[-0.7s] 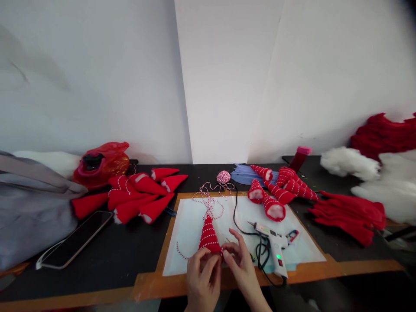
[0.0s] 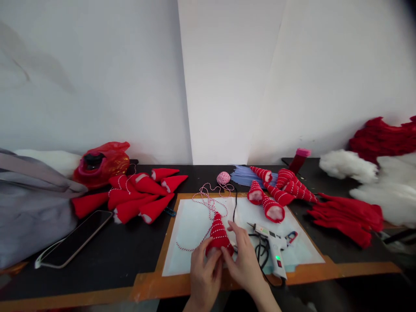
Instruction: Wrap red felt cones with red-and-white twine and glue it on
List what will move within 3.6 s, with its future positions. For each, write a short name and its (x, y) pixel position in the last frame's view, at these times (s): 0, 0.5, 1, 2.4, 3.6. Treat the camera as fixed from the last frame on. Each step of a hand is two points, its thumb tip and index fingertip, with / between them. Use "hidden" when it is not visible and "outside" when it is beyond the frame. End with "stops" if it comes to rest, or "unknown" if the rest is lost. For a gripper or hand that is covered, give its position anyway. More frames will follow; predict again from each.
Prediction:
left hand: (215, 254)/(221, 249) (219, 251)/(225, 247) (221, 254)/(228, 251) (223, 248)/(230, 244) (225, 248)/(231, 246)
right hand: (228, 246)/(229, 224) (231, 245)/(228, 222) (232, 247)/(222, 224) (235, 238)/(235, 221) (237, 243)/(238, 223)

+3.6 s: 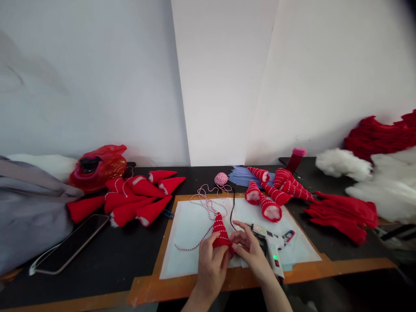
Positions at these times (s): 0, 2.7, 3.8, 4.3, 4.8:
twine-wrapped red felt cone: (221, 236) (184, 258) (232, 192) (253, 191) (253, 191)
blue-handled thread snips: hidden (226, 253) (235, 252) stops
left hand: (222, 248)/(228, 247) (173, 276)/(174, 262) (224, 193)/(224, 188) (227, 199)/(224, 194) (153, 217)/(151, 207)
right hand: (234, 243)/(234, 223) (223, 263)/(229, 271) (242, 263)/(241, 280) unknown

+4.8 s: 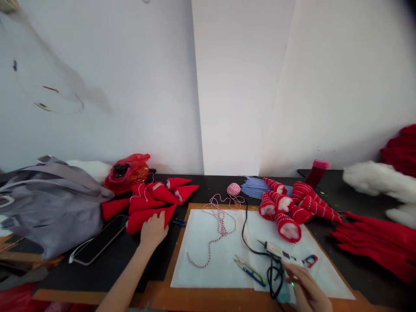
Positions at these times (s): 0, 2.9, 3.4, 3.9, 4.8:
red felt cone: (165, 217) (215, 274) (215, 275) (203, 273) (163, 277)
white hot glue gun: (288, 263) hidden hidden hidden (280, 252)
left hand: (169, 222)/(167, 212) (213, 276)/(214, 251) (212, 277)/(214, 251) (194, 267)/(197, 247) (162, 264)/(160, 246)

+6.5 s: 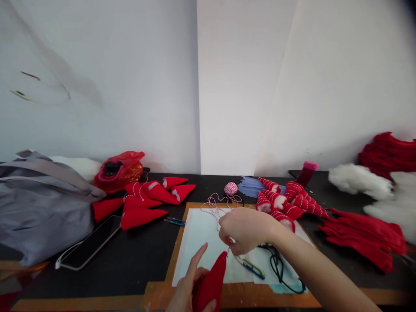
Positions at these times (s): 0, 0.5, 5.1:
red-and-white twine strand: (218, 225) (217, 221) (228, 228)
left hand: (215, 299)/(203, 247) (216, 304)/(210, 254) unknown
right hand: (234, 250)/(231, 249) (230, 254)/(228, 253) (218, 268)/(212, 274)

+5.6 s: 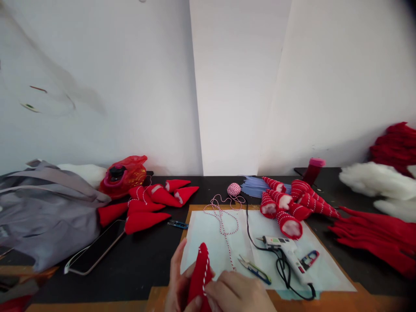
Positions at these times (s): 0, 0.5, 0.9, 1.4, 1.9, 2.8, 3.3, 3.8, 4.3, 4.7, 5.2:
red felt cone: (200, 281) (215, 260) (231, 248) (242, 238) (249, 238) (243, 239) (244, 239) (242, 261) (243, 263) (244, 266) (243, 268)
red-and-white twine strand: (226, 237) (217, 231) (218, 225) (223, 233) (224, 235) (225, 237) (225, 237) (223, 233) stops
left hand: (200, 289)/(182, 243) (212, 261)/(188, 234) (221, 252)/(203, 224) (237, 248)/(238, 253) (235, 257)/(236, 272) (232, 264)/(234, 282) (227, 265)/(231, 280) (226, 255)/(225, 272) (218, 253)/(224, 268) (231, 254)/(232, 272) (236, 253)/(235, 269)

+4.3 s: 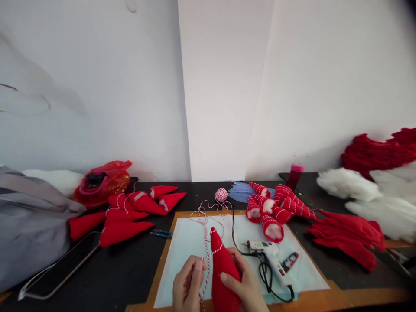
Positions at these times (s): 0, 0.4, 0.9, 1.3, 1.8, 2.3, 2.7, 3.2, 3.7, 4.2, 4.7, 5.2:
red felt cone: (224, 270) (225, 273) (224, 275) (228, 276) (225, 275) (224, 276) (226, 276) (224, 278) (223, 279) (226, 276) (224, 277) (222, 275)
left hand: (199, 261)/(205, 278) (212, 262)/(214, 281) (217, 260)/(217, 278) (216, 263)/(215, 281) (221, 267)/(224, 280) (215, 262)/(215, 270) (218, 267)/(217, 277) (214, 259)/(212, 257) (212, 257)/(212, 263) (214, 271)/(214, 285) (208, 272)/(211, 284) (214, 269)/(215, 281)
right hand: (224, 275)/(221, 257) (233, 268)/(224, 257) (230, 283)/(222, 259) (235, 277)/(228, 258) (227, 283)/(225, 258) (227, 282)/(224, 259) (231, 278)/(232, 260) (229, 282)/(229, 269) (229, 290)/(228, 274) (231, 281)/(232, 267) (227, 280)/(229, 266) (230, 272)/(229, 265)

